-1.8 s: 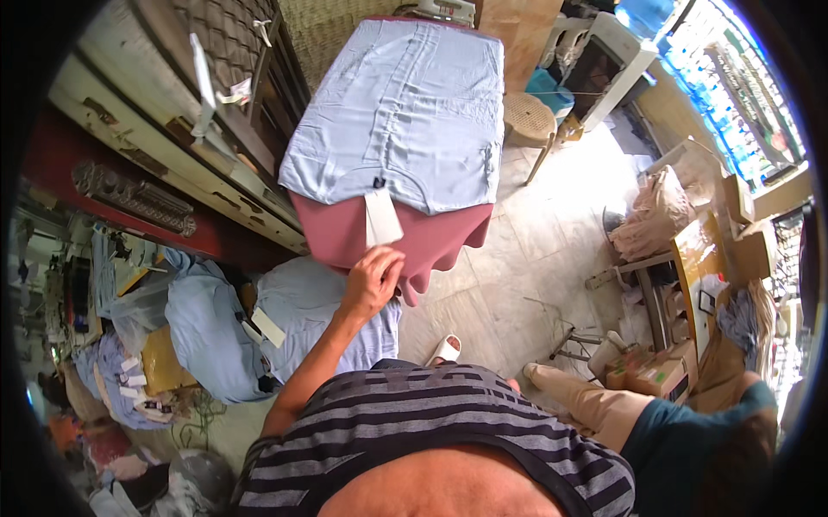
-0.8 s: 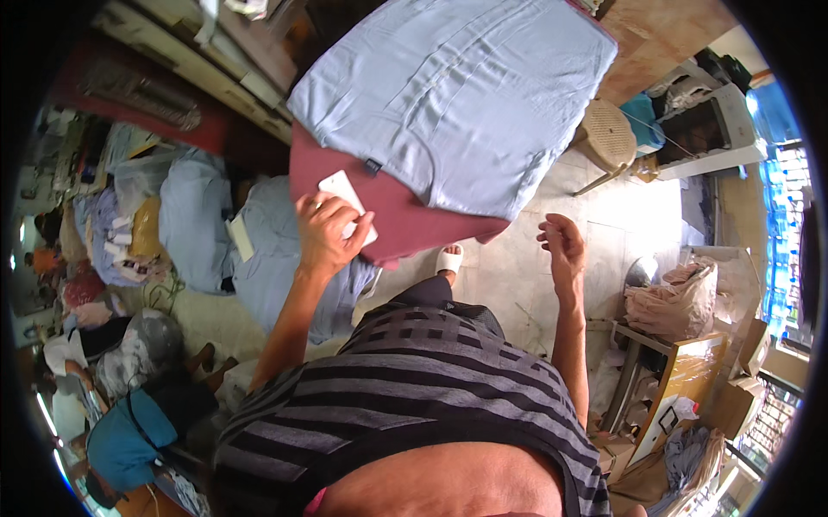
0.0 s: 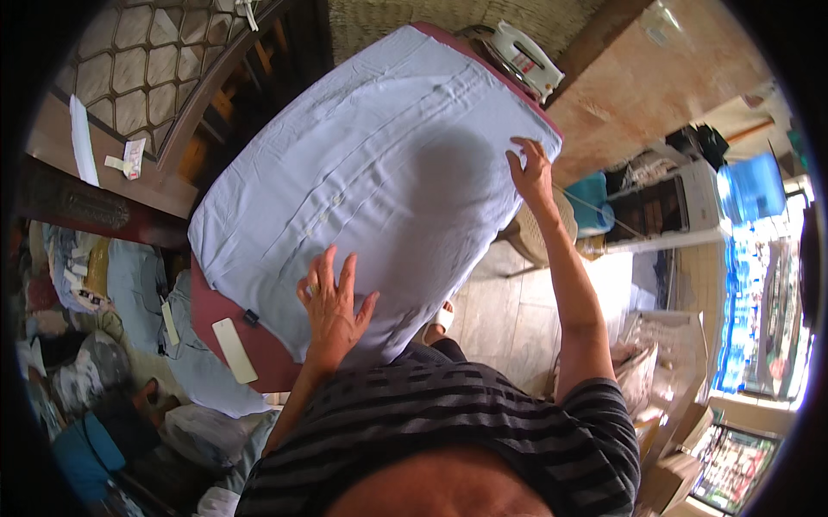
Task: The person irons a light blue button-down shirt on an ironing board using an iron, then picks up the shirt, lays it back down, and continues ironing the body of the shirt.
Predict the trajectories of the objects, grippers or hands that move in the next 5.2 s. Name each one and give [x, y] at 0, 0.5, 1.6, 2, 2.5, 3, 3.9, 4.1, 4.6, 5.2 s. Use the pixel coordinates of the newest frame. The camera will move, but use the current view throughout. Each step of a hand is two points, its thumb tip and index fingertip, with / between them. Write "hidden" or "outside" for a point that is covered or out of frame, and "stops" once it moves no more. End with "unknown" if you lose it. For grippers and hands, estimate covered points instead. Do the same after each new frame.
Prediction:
light blue button-down shirt: [373, 187] [374, 189] [367, 204] [365, 196] [361, 194] [360, 203] [367, 201] [370, 190] [385, 179] [376, 184]
left hand: [371, 295]/[348, 258] [346, 278]/[301, 259] [238, 257]/[220, 270] [202, 259]/[192, 276] [196, 231]/[191, 238] [191, 246]/[182, 250] [291, 353]/[288, 366] [291, 344]/[274, 359] [352, 267]/[311, 266] [369, 186]/[333, 170]
right hand: [506, 153]/[512, 138] [477, 78]/[483, 73] [489, 73]/[490, 64] [490, 74]/[491, 63] [492, 74]/[495, 64] [495, 73]/[499, 62] [479, 71]/[481, 58] [479, 73]/[479, 59] [482, 71]/[477, 60] [415, 45]/[418, 40]

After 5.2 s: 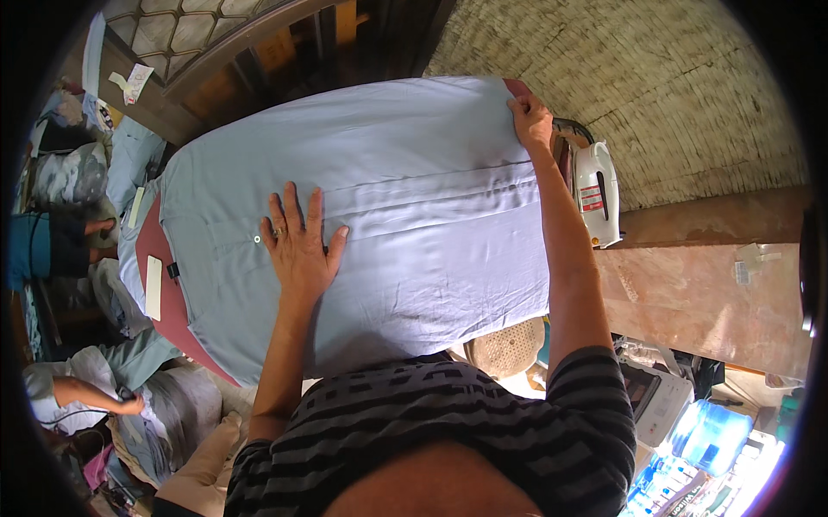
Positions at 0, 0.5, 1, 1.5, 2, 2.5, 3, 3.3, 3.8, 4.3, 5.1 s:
white electric iron: [594, 195] [594, 195] [602, 198] [536, 193] [530, 190] [521, 223] [506, 240] [500, 215] [555, 240] [546, 199] [476, 205]
left hand: [341, 227]/[317, 190] [357, 228]/[340, 187] [444, 220]/[439, 181] [418, 219]/[397, 181] [393, 220]/[371, 184] stops
right hand: [505, 103]/[513, 99] [599, 157]/[617, 146] [614, 171]/[613, 188] [544, 163]/[549, 166] [533, 167]/[540, 169] [524, 203]/[533, 199] [511, 220]/[510, 215] [499, 191]/[510, 198] [567, 212]/[567, 218] [555, 172]/[557, 175] [472, 188]/[484, 182]

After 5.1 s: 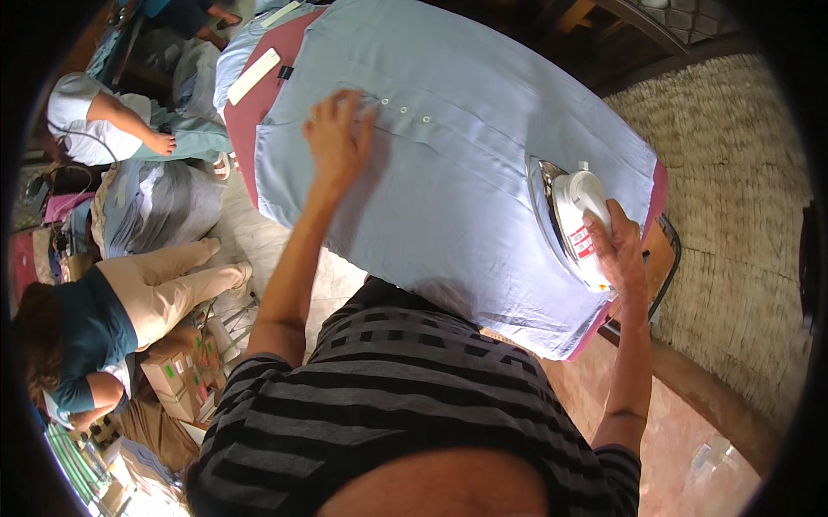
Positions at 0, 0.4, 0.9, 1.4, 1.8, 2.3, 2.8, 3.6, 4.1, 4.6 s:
white electric iron: [576, 226] [575, 215] [515, 139] [443, 84] [399, 67] [493, 92] [539, 178] [443, 193] [352, 170] [399, 63]
left hand: [378, 118]/[365, 94] [354, 61]/[341, 64] [347, 60]/[334, 57] [345, 62]/[340, 55] [332, 64]/[327, 54] [332, 99]/[317, 92] [331, 88]/[315, 97] [336, 87]/[328, 79] [329, 93]/[327, 79] [289, 119]/[283, 111]
right hand: [586, 211]/[594, 216] [584, 210]/[600, 210] [526, 142]/[546, 125] [440, 80]/[470, 71] [390, 61]/[418, 44] [482, 70]/[508, 69] [540, 165]/[560, 162] [437, 168]/[466, 175] [348, 149]/[370, 146] [389, 45]/[417, 41]

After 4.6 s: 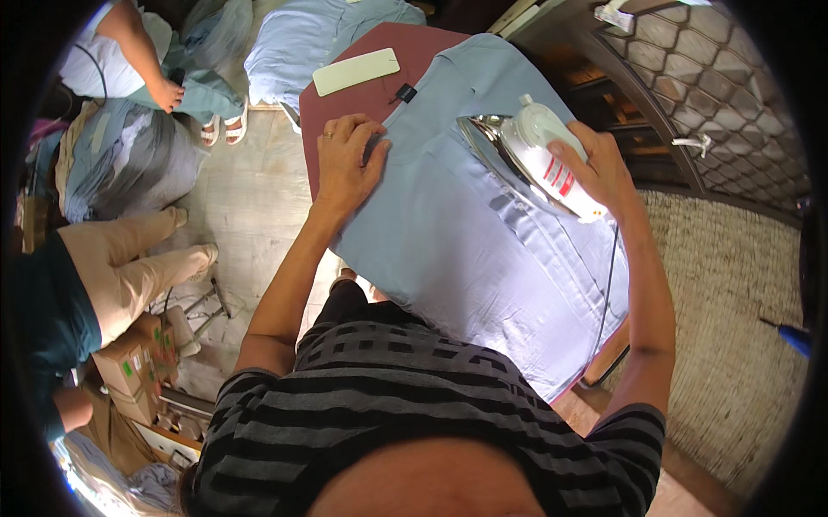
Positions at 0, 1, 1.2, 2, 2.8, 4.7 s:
white electric iron: [541, 162] [500, 114] [513, 109] [459, 139] [401, 195] [559, 123]
left hand: [383, 144]/[379, 130] [375, 128]/[364, 126] [413, 142]/[400, 136] [354, 143]/[339, 147] [340, 220]/[331, 224] [475, 41]/[464, 42]
right hand: [548, 146]/[558, 146] [519, 107]/[524, 98] [523, 97]/[532, 95] [474, 141]/[489, 120] [386, 182]/[417, 171] [562, 95]/[574, 110]

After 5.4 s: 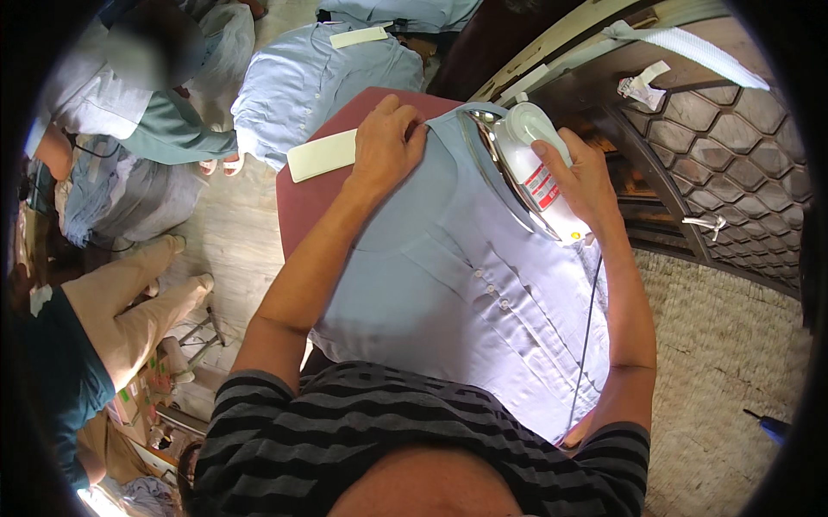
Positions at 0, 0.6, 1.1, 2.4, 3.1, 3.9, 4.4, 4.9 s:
white electric iron: [533, 174] [492, 138] [505, 177] [497, 195] [503, 214] [490, 166] [502, 174] [454, 353]
right hand: [532, 142]/[544, 151] [484, 98]/[504, 104] [493, 131]/[507, 132] [489, 119]/[505, 120] [484, 127]/[500, 131] [473, 108]/[495, 118] [481, 101]/[498, 115] [480, 294]/[480, 281]

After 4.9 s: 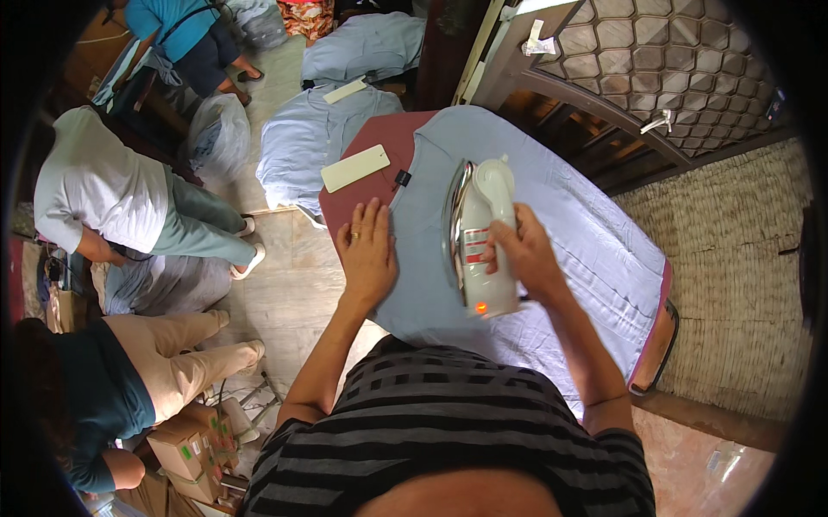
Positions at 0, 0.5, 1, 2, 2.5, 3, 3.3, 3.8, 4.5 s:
light blue button-down shirt: [517, 252] [517, 252] [517, 252] [517, 252] [517, 252] [497, 272] [491, 269] [499, 267] [517, 259]
white electric iron: [481, 239] [457, 228] [437, 234] [664, 358] [658, 362] [666, 361] stops
left hand: [392, 240]/[385, 210] [376, 235]/[367, 224] [371, 232]/[365, 225] [434, 359]/[424, 362] [433, 355]/[424, 358] [456, 368]/[449, 374] [462, 379]/[454, 387] [435, 380]/[444, 368] [308, 265]/[289, 224]
right hand: [494, 223]/[491, 219] [469, 203]/[469, 202] [442, 215]/[440, 210] [678, 339]/[673, 341] [676, 343]/[675, 342] [616, 228]/[625, 215] [583, 176]/[583, 181] [595, 178]/[595, 187] [748, 341]/[750, 322]

